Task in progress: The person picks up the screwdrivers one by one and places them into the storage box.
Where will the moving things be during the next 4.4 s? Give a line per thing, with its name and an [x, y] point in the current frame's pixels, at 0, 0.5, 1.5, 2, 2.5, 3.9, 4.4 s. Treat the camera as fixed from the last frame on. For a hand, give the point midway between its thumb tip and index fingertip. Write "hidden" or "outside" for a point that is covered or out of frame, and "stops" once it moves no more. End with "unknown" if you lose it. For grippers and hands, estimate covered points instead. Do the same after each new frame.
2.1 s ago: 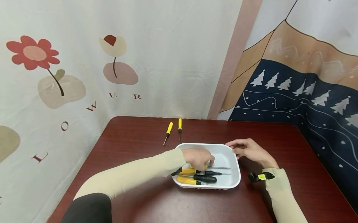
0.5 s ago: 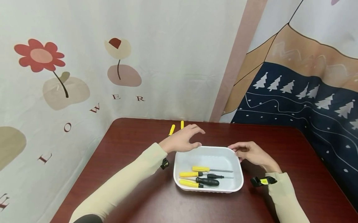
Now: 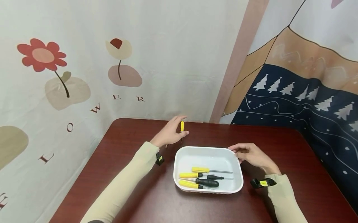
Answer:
small yellow screwdriver with black collar: [172, 133] [172, 133] [172, 131] [172, 132] [173, 131] [182, 130] [191, 133]
left hand: [183, 125] [173, 124] [168, 131] [166, 134] [168, 131] [178, 131] [186, 133]

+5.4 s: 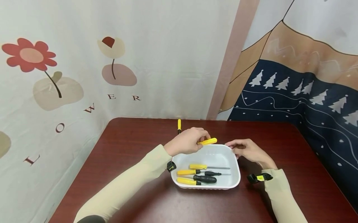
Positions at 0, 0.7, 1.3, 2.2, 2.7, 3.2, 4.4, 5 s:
small yellow screwdriver with black collar: [205, 142] [216, 152] [218, 159] [220, 164] [220, 164] [220, 163] [214, 163] [214, 163]
left hand: [201, 144] [211, 154] [214, 160] [214, 165] [215, 165] [217, 164] [213, 149] [204, 134]

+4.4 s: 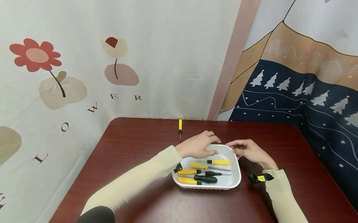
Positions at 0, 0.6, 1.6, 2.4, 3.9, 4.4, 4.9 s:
left hand: [214, 149] [205, 134] unknown

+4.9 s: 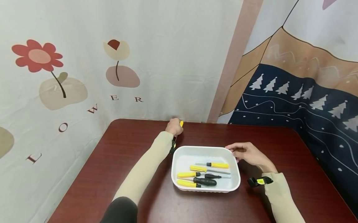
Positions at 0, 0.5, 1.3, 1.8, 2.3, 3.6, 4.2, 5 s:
small yellow screwdriver with black collar: [181, 126] [181, 125] [183, 127] [186, 127] [190, 127] [199, 131] [206, 136] [212, 143]
left hand: [176, 126] [176, 124] [179, 125] [183, 126] [187, 126] [197, 131] [203, 137] [209, 144]

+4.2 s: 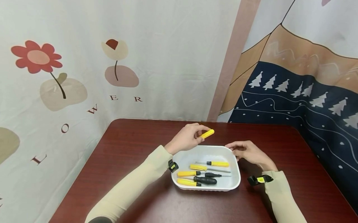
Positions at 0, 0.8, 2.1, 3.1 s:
small yellow screwdriver with black collar: [205, 135] [211, 142] [220, 153] hidden
left hand: [202, 135] [208, 143] [213, 155] unknown

